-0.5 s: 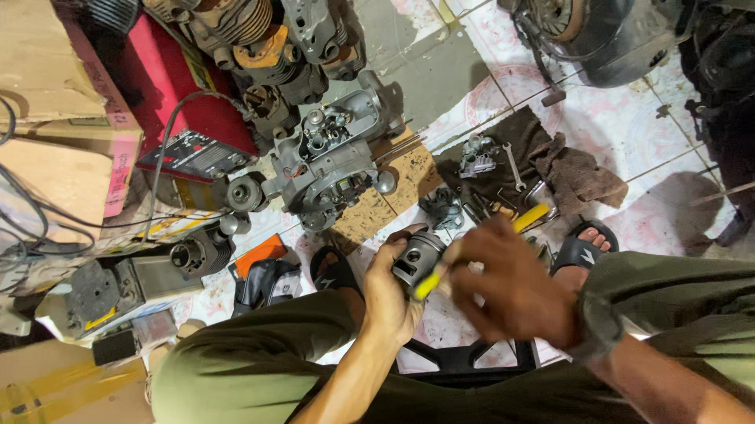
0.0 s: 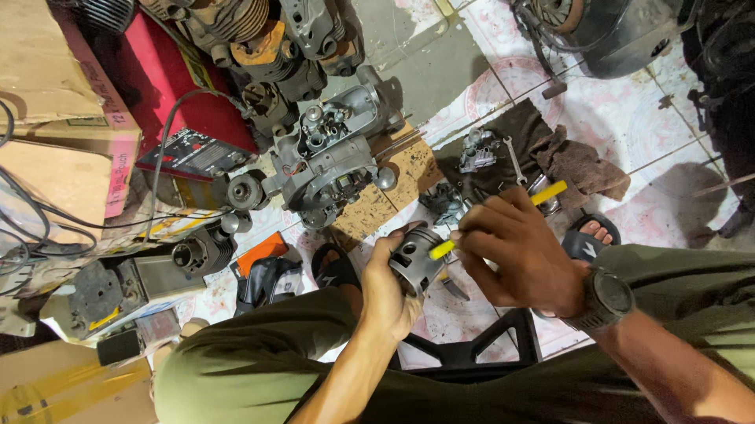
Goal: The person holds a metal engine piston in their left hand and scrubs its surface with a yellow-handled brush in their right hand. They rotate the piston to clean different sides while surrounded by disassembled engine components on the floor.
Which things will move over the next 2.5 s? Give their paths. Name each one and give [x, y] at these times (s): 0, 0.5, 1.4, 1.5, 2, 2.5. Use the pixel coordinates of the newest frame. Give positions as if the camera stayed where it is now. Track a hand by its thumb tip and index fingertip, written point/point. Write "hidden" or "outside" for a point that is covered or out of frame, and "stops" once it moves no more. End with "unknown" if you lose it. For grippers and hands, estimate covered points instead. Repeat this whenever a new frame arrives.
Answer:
metal engine piston: [418, 259] [421, 257] [439, 258] stops
yellow-handled brush: [498, 219] [479, 243] [504, 221] [505, 222] [494, 233] [505, 223]
left hand: [400, 225]/[419, 233] [388, 224]/[428, 229] [416, 229]/[448, 234] [414, 230]/[447, 232] [409, 225]/[445, 234] [410, 228]/[450, 241]
right hand: [461, 241]/[471, 260] [450, 272]/[461, 289] [462, 249]/[470, 257] [462, 252]/[473, 258] [450, 267]/[467, 280] [464, 254]/[476, 266]

